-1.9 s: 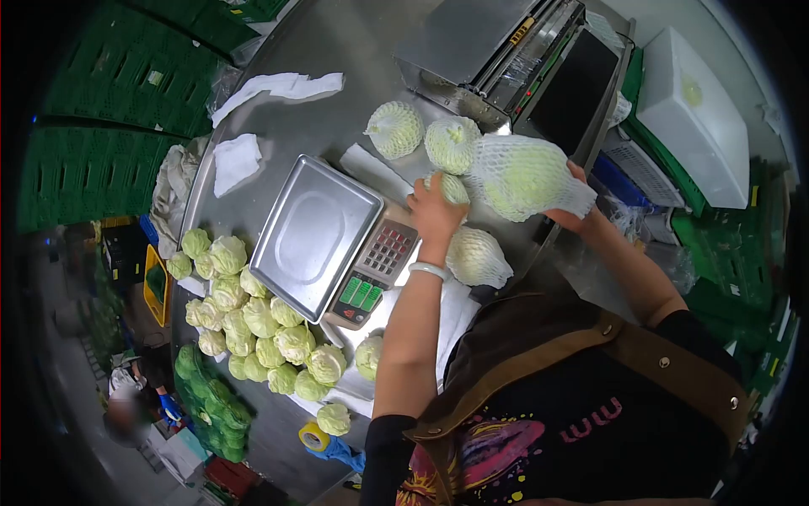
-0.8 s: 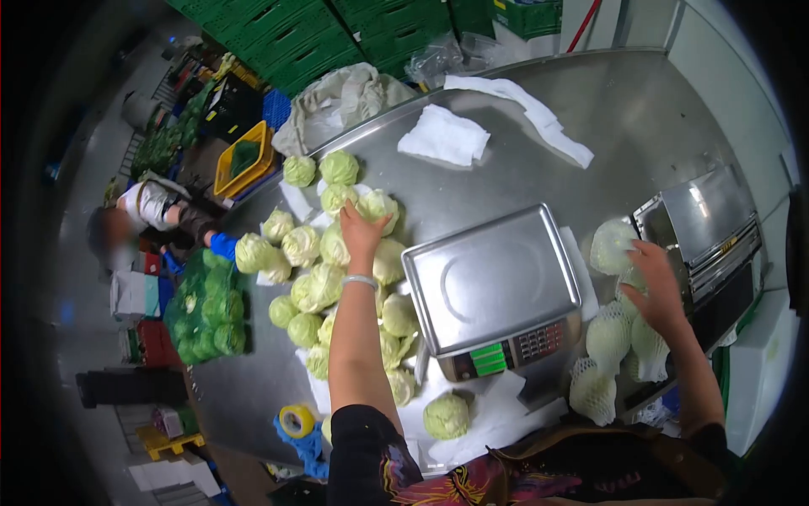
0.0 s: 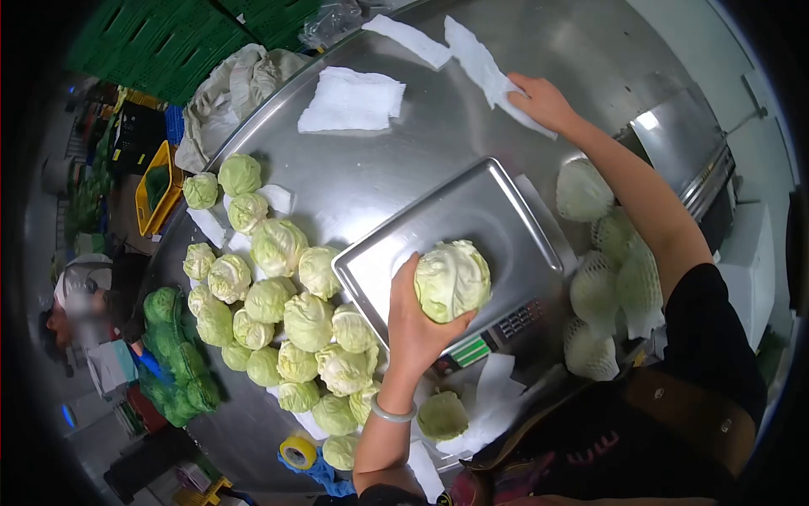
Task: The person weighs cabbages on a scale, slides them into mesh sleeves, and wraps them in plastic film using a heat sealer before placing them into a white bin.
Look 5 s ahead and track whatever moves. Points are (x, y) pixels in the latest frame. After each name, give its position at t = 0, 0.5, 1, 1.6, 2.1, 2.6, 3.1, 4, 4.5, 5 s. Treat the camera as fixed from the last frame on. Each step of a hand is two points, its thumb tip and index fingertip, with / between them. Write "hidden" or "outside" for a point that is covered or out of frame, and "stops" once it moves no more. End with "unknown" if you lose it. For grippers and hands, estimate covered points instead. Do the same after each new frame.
pale green cabbage: (451, 281) (451, 288) (451, 288) (451, 288) (451, 288) (451, 288) (496, 401) (570, 134) (529, 131) (538, 136)
white foam mesh sleeve: (496, 78) (500, 411) (482, 469) (477, 501) (537, 418) (436, 261) (487, 373) (564, 128) (528, 128) (538, 135)
pale green cabbage: (215, 323) (215, 323) (215, 323) (215, 323) (215, 323) (215, 323) (215, 323) (215, 323) (202, 315) (383, 320)
left hand: (465, 313)/(413, 257) (433, 422)/(365, 369) (436, 480)/(401, 467) (530, 486)/(522, 472) (501, 442)/(513, 426) (395, 301)/(404, 297) (437, 392)/(468, 362) (346, 375)/(330, 354) (223, 319)/(190, 328) (412, 345)/(341, 313)
right hand: (511, 96)/(509, 88) (546, 447)/(517, 423) (528, 498)/(504, 484) (521, 487)/(508, 451) (569, 398)/(554, 400) (482, 247)/(488, 230) (523, 360)/(524, 351) (613, 130)/(589, 111) (543, 159)/(530, 110) (468, 261)/(459, 218)

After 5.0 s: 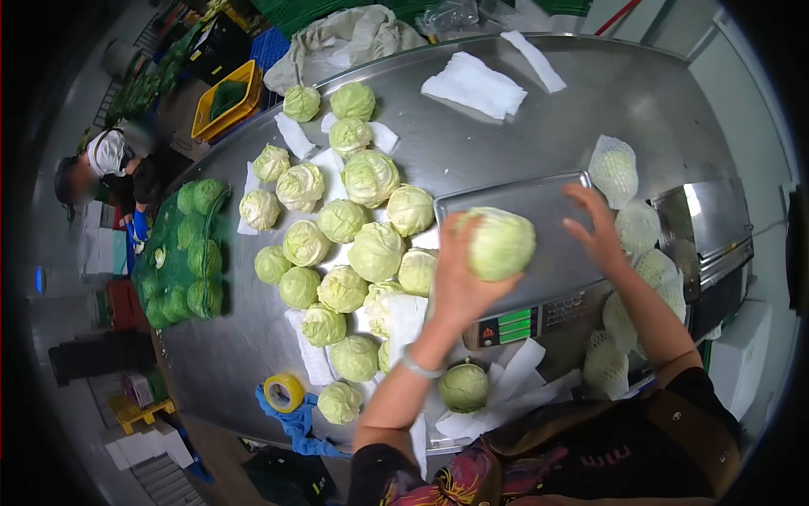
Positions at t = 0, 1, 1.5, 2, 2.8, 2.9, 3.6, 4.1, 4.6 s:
pale green cabbage: (497, 244) (562, 282) (562, 282) (562, 282) (555, 339) (578, 361) (663, 263) (634, 262) hidden
white foam mesh sleeve: hidden (564, 415) (462, 493) (577, 408) (537, 331) (562, 349) (657, 256) (633, 256) hidden
pale green cabbage: (301, 186) (301, 186) (301, 186) (301, 186) (301, 186) (301, 186) (301, 186) (301, 186) (384, 190)
left hand: (515, 272)/(479, 217) (577, 452)/(570, 430) (498, 445)/(481, 412) (558, 413)/(567, 389) (495, 308)/(532, 287) (531, 332)/(560, 312) (432, 276)/(418, 259) (293, 169)/(271, 188) (373, 200)/(347, 172)
right hand: (566, 226)/(570, 191) (560, 432)/(567, 387) (526, 475)/(515, 429) (608, 367)/(597, 375) (598, 306)/(585, 298) (613, 306)/(601, 310) (667, 288)/(675, 240) (639, 271)/(642, 229) (477, 115)/(469, 92)

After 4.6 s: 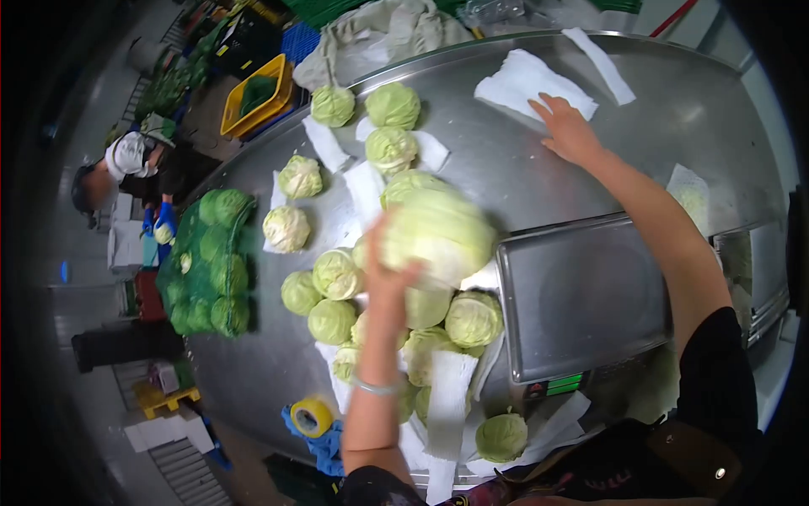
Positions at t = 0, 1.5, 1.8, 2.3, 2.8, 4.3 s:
pale green cabbage: hidden (695, 335) (695, 335) (695, 335) (707, 333) (695, 317)
white foam mesh sleeve: hidden (695, 335) (695, 335) (695, 335) (707, 333) (695, 317)
pale green cabbage: (436, 238) (593, 298) stops
white foam mesh sleeve: (541, 91) (611, 487) outside outside (561, 495) (587, 292)
left hand: (423, 261)/(388, 212) (517, 477)/(460, 462) outside (587, 504)/(592, 492) (584, 465)/(588, 454) (544, 298)/(538, 296)
right hand: (545, 132)/(536, 103) (614, 490)/(614, 465) outside (630, 481)/(614, 481) (685, 343)/(696, 313) (637, 277)/(634, 272)

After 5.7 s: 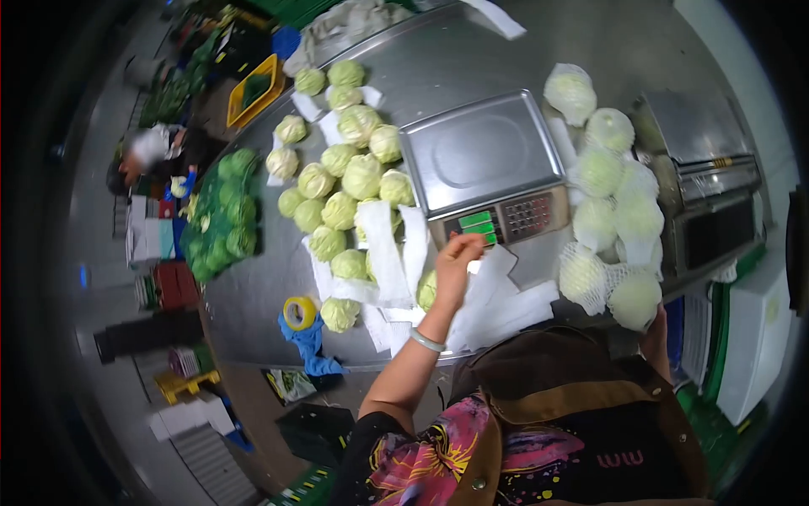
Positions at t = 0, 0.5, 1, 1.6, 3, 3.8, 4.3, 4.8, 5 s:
pale green cabbage: (282, 162) (282, 162) (282, 162) (278, 163) (509, 157) (509, 157) (509, 157) (530, 245) (551, 233)
white foam mesh sleeve: hidden hidden hidden hidden (326, 328) (524, 277) (480, 166) (517, 239) (534, 234)
left hand: (477, 244)/(481, 238) (319, 220)/(309, 217) (332, 118)/(313, 112) (286, 153)/(269, 153) (334, 265)/(317, 252) (481, 241)/(499, 240) (456, 170)/(467, 165) (484, 220)/(514, 210) (503, 218)/(528, 204)
right hand: (659, 306)/(645, 289) (632, 275)/(639, 261) (501, 227)/(495, 215) (465, 207)/(458, 200) (453, 286)/(443, 266) (524, 217)/(510, 224) (500, 138)/(514, 141) (553, 201)/(546, 207) (585, 223)/(565, 214)

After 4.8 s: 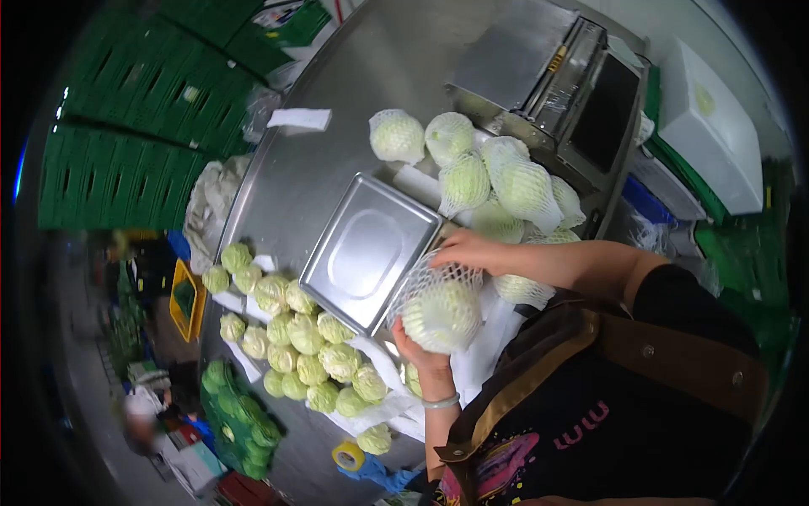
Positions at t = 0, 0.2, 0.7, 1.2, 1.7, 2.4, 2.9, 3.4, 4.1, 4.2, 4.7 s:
pale green cabbage: (441, 314) (448, 293) (476, 125) (463, 137) (470, 135) stops
white foam mesh sleeve: (439, 304) (447, 290) (477, 122) (467, 135) stops
green cabbage: (236, 258) (236, 258) (236, 258) (235, 254) (286, 254) (342, 276) (314, 361) (314, 355) stops
pale green cabbage: (283, 357) (283, 357) (283, 357) (283, 357) (283, 357) (283, 357) (283, 357) (271, 353) (352, 272) stops
white foam mesh sleeve: hidden hidden hidden hidden hidden (481, 354) (481, 354) (481, 354) (481, 354) (481, 354) (450, 362)
left hand: (397, 319)/(414, 291) (403, 313)/(415, 284) (281, 304)/(265, 306) (245, 251)/(216, 251) (295, 268)/(262, 245) (306, 392)/(307, 385) (283, 383)/(272, 385) (277, 357)/(251, 359) (368, 293)/(347, 262) (366, 295)/(334, 271) (399, 397)/(377, 386)
right hand: (431, 264)/(435, 267) (471, 256)/(453, 259) (474, 124)/(471, 100) (452, 135)/(438, 106) (418, 202)/(405, 198) (383, 279)/(353, 243) (331, 367)/(297, 343) (321, 365)/(297, 339) (436, 350)/(425, 351) (449, 348)/(444, 349) (448, 393)/(430, 376)

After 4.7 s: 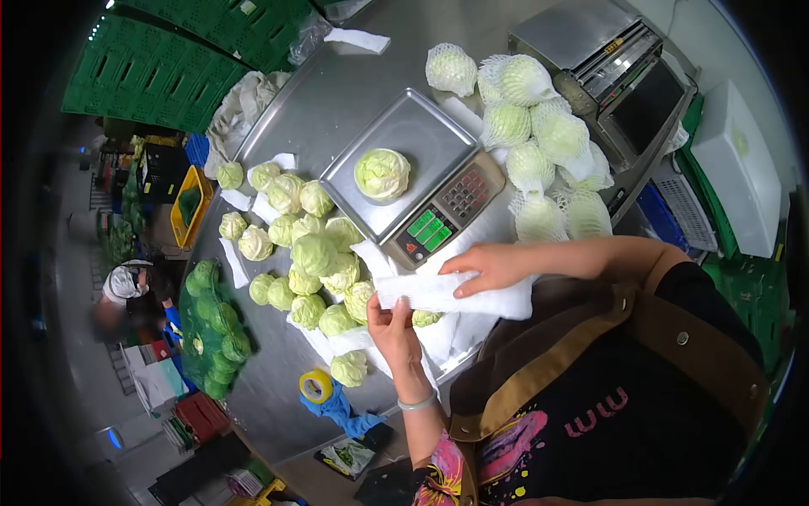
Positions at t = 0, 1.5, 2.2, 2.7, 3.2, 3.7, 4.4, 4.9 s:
pale green cabbage: (382, 175) (382, 175) (490, 284) (649, 230) (704, 174) (649, 28) (608, 11) (608, 11)
white foam mesh sleeve: (453, 295) (392, 181) (485, 272) (623, 221) (689, 169) (645, 29) (608, 11) (608, 11)
clear plastic film: hidden hidden hidden hidden hidden hidden (639, 49) (661, 25)
left hand: (400, 300)/(379, 285) (360, 203)/(365, 198) (436, 276)/(460, 247) (600, 237)/(578, 205) (702, 189)/(672, 168) (653, 36)/(620, 20) (596, 48)/(587, 52) (629, 29)/(629, 34)
right hand: (459, 297)/(442, 279) (385, 151)/(385, 143) (519, 229)/(513, 233) (661, 235)/(648, 204) (715, 208)/(707, 158) (665, 40)/(647, 16) (645, 22)/(637, 13) (671, 8)/(672, 15)

